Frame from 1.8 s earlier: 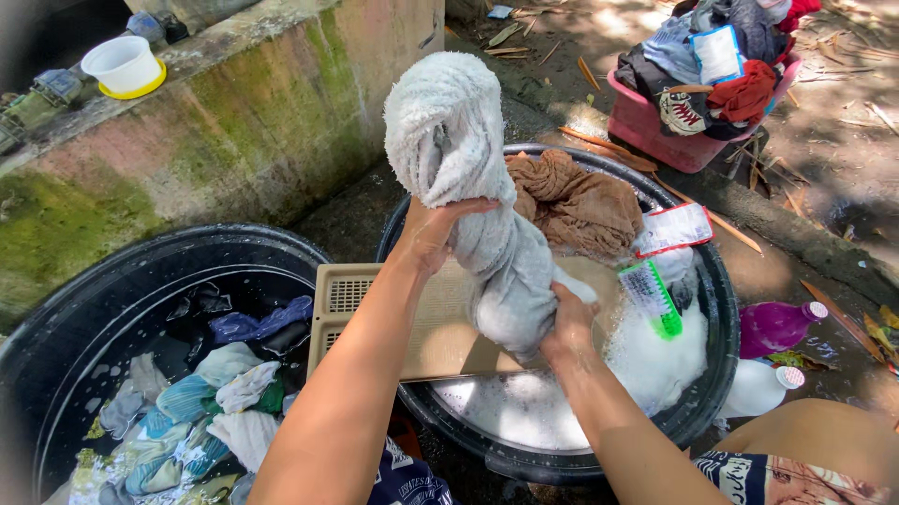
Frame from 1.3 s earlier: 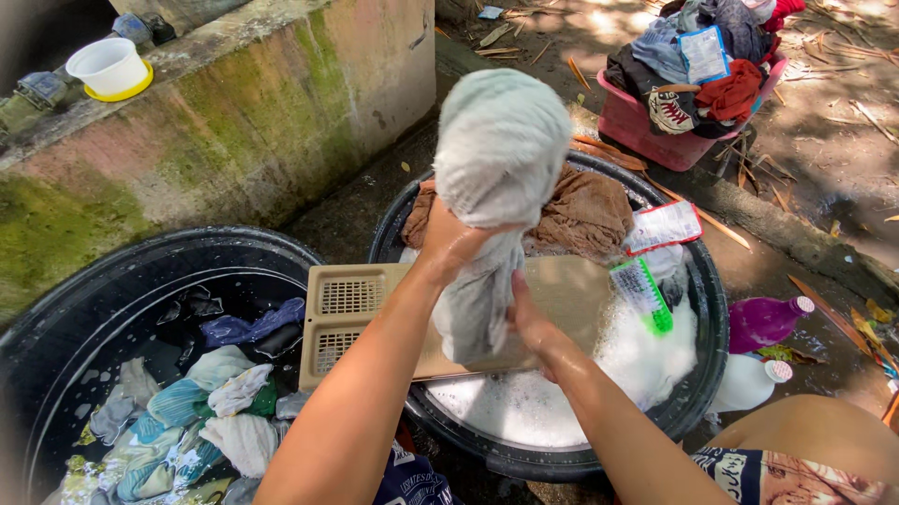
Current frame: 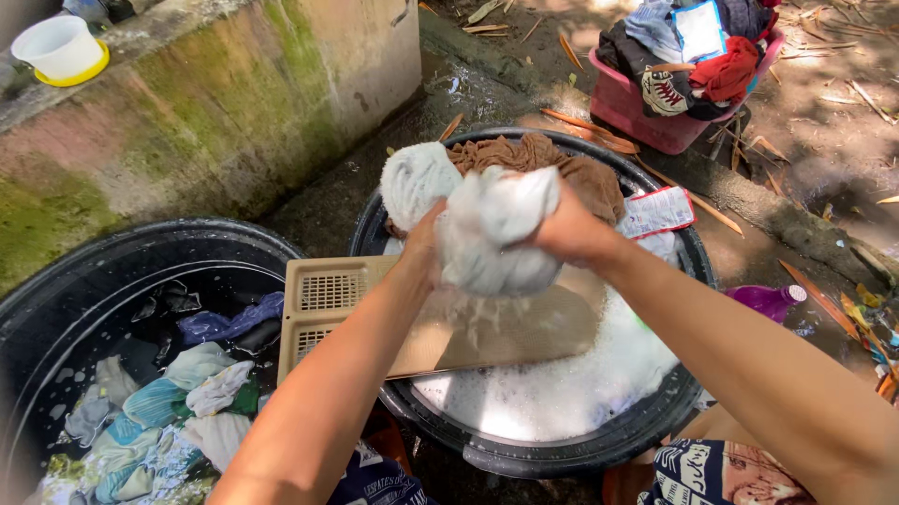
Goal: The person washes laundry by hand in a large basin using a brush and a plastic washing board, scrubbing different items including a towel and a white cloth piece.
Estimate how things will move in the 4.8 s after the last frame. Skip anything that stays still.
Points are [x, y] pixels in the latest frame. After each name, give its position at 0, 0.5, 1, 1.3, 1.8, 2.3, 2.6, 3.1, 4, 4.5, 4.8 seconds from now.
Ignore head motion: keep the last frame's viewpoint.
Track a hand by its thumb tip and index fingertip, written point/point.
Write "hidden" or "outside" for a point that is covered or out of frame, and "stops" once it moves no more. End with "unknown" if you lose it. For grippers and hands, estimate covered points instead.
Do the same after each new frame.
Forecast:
pale blue towel: [480, 224] [477, 250] [485, 262] [489, 261] [473, 213] [480, 247] [470, 301] [458, 255] [153, 419] stops
long white sock: hidden hidden hidden hidden hidden hidden hidden hidden hidden [503, 392] [538, 376]
beige plastic washing board: [447, 317] [447, 317] [447, 317] [447, 317] [447, 317] [447, 317] [447, 317] [447, 317] [447, 317] [451, 302] [450, 298]
left hand: [463, 198]/[469, 208] [489, 260]/[461, 242] [498, 273]/[471, 257] [504, 274]/[473, 260] [491, 223]/[469, 187] [471, 281]/[462, 259] [467, 308]/[465, 287] [448, 271]/[436, 251] [188, 312]/[137, 288] [430, 332]/[434, 314] [511, 386]/[521, 373]
right hand: [503, 225]/[496, 190] [460, 356]/[435, 329] [415, 354]/[411, 336] [415, 355]/[405, 336] [482, 352]/[481, 302] [505, 225]/[495, 216] [472, 302]/[469, 273] [471, 232]/[454, 205] [264, 363]/[263, 340] [509, 412]/[505, 378] [531, 382]/[539, 379]

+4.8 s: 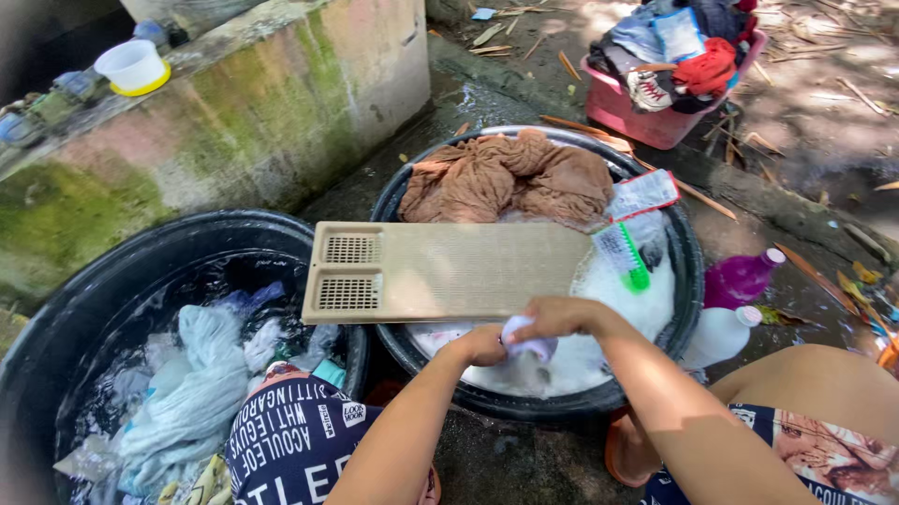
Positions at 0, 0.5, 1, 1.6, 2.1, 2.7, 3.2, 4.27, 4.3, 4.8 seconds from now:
long white sock: [528, 341] [534, 294] [536, 366] [518, 310] [518, 272] [502, 280] stops
green scrub brush: [622, 255] [622, 255] [622, 255] [622, 255] [622, 255] [622, 255] [622, 255] [412, 296] [419, 293] [490, 278]
left hand: [505, 354]/[516, 344] [480, 305]/[481, 308] [493, 356]/[503, 353] [477, 314]/[487, 315] [443, 280]/[439, 276] [416, 260]/[413, 248] [405, 267]/[409, 261] [395, 302]/[380, 299] [392, 305]/[377, 302] [407, 319]/[389, 325]
right hand: [519, 341]/[528, 341] [585, 290]/[584, 290] [580, 333]/[581, 324] [568, 317]/[569, 311] [587, 261]/[596, 254] [577, 289]/[570, 281] [580, 276]/[592, 257] [430, 329]/[429, 289] [424, 336]/[419, 296] [483, 317]/[491, 276]

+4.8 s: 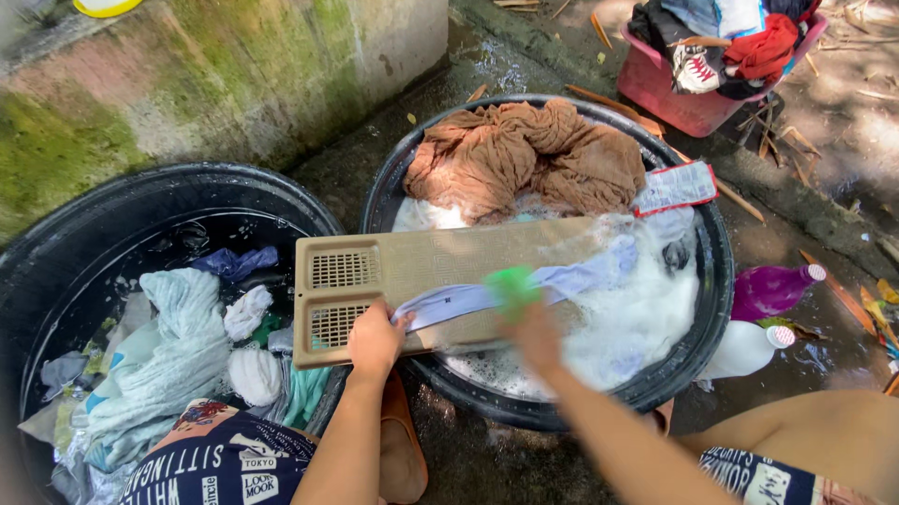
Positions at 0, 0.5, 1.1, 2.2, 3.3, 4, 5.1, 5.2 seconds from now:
long white sock: [523, 288] [508, 291] [499, 292] [503, 284] [512, 281] [536, 274] [513, 291] [495, 301]
green scrub brush: [513, 288] [590, 272] [562, 247] [578, 253] [439, 322] [573, 274] [592, 269] [526, 271]
left hand: [411, 317]/[390, 321] [415, 314]/[395, 317] [417, 307]/[406, 312] [414, 316]/[397, 327] [412, 318]/[398, 324] [508, 279]/[505, 272] [427, 306]/[413, 310] [425, 312]/[411, 317]
right hand: [494, 321]/[509, 278] [574, 289]/[585, 258] [544, 269]/[546, 266] [549, 277]/[561, 240] [479, 331]/[481, 291] [556, 308]/[559, 263] [559, 298]/[573, 261] [512, 307]/[518, 265]

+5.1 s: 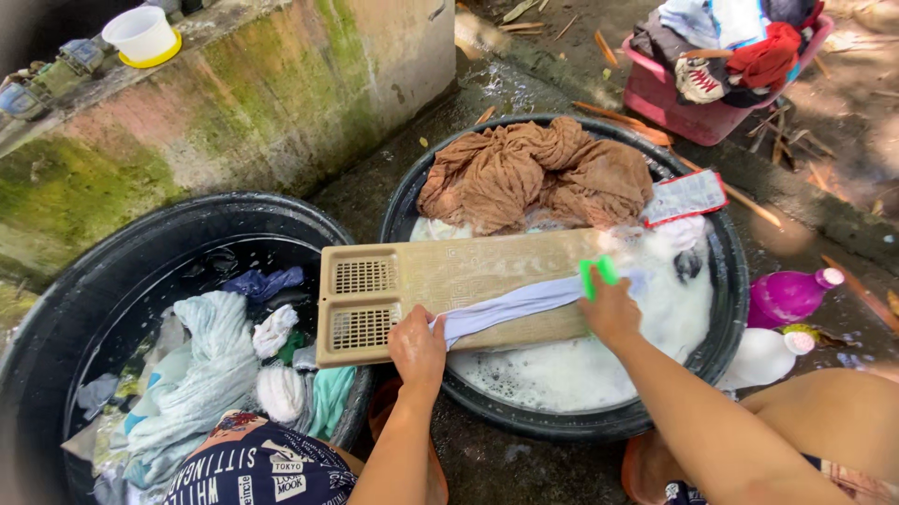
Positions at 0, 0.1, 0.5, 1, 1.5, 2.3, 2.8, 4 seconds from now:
long white sock: [525, 300] [509, 310] [515, 298] [498, 312] [543, 291] [528, 291] [534, 280] [544, 296]
green scrub brush: [598, 275] [534, 280] [553, 272] [515, 282] [652, 228] [468, 302] [502, 281] [664, 257]
left hand: [443, 316]/[429, 320] [441, 322]/[427, 327] [440, 318]/[426, 323] [417, 317]/[406, 323] [468, 302]/[456, 286] [441, 305]/[434, 306] [430, 303]/[428, 300] [460, 338]/[451, 336]
right hand: [573, 306]/[585, 270] [526, 317]/[531, 275] [540, 303]/[549, 261] [512, 320]/[513, 280] [624, 260]/[632, 236] [475, 330]/[472, 290] [495, 320]/[501, 282] [646, 266]/[650, 263]

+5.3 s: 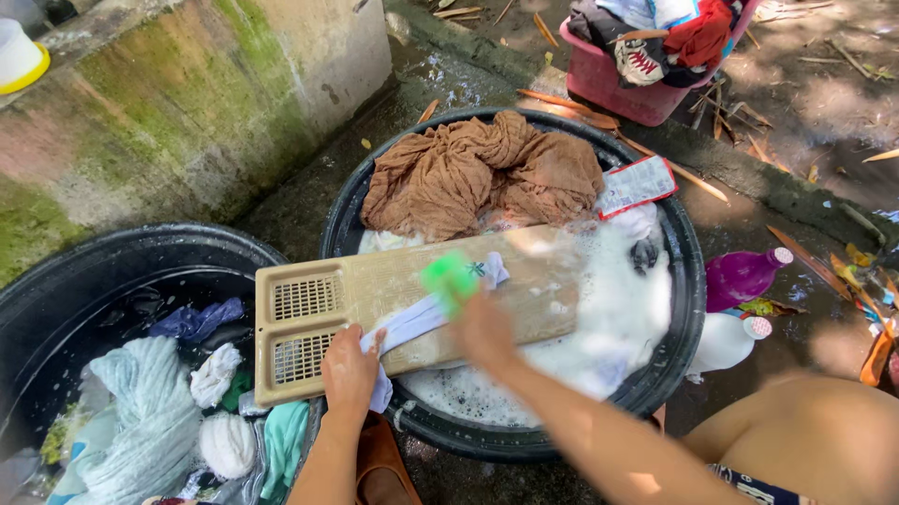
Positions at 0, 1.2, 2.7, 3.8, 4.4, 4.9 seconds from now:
long white sock: [417, 318] [452, 296] [466, 316] [418, 278] [417, 286] [433, 307]
green scrub brush: [449, 279] [552, 232] [549, 265] [488, 259] [592, 239] [481, 284]
left hand: [378, 337]/[361, 340] [384, 301]/[381, 313] [413, 313]/[403, 313] [403, 275]/[374, 232] [356, 293]/[340, 274] [357, 348]/[344, 330]
right hand: [468, 300]/[479, 294] [544, 256]/[557, 240] [536, 292]/[542, 283] [465, 311]/[471, 282] [563, 286]/[571, 273] [478, 326]/[482, 289]

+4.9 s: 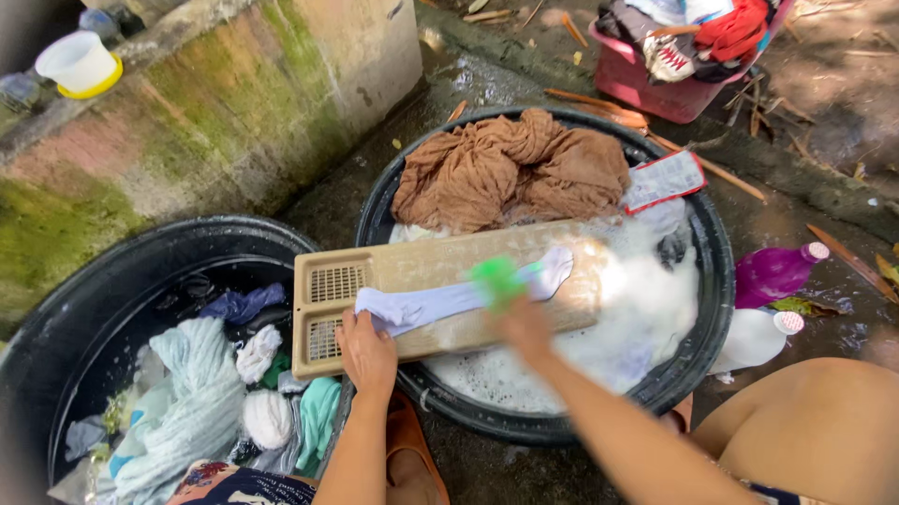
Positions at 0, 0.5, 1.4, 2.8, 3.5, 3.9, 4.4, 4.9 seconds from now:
long white sock: [452, 299] [462, 302] [461, 302] [477, 293] [456, 296] [468, 298] stops
green scrub brush: [497, 279] [569, 277] [561, 267] [590, 265] [480, 307] [503, 317] [594, 285] [575, 271]
left hand: [380, 335]/[369, 318] [382, 333]/[376, 321] [381, 339]/[374, 323] [489, 309]/[488, 307] [478, 327]/[449, 285] [488, 337]/[448, 289] [484, 337]/[444, 290] [483, 339]/[436, 291]
right hand: [494, 318]/[498, 283] [539, 302]/[551, 279] [536, 298]/[542, 268] [570, 290]/[583, 258] [491, 338]/[488, 299] [541, 328]/[542, 288] [565, 316]/[576, 280] [554, 304]/[566, 270]

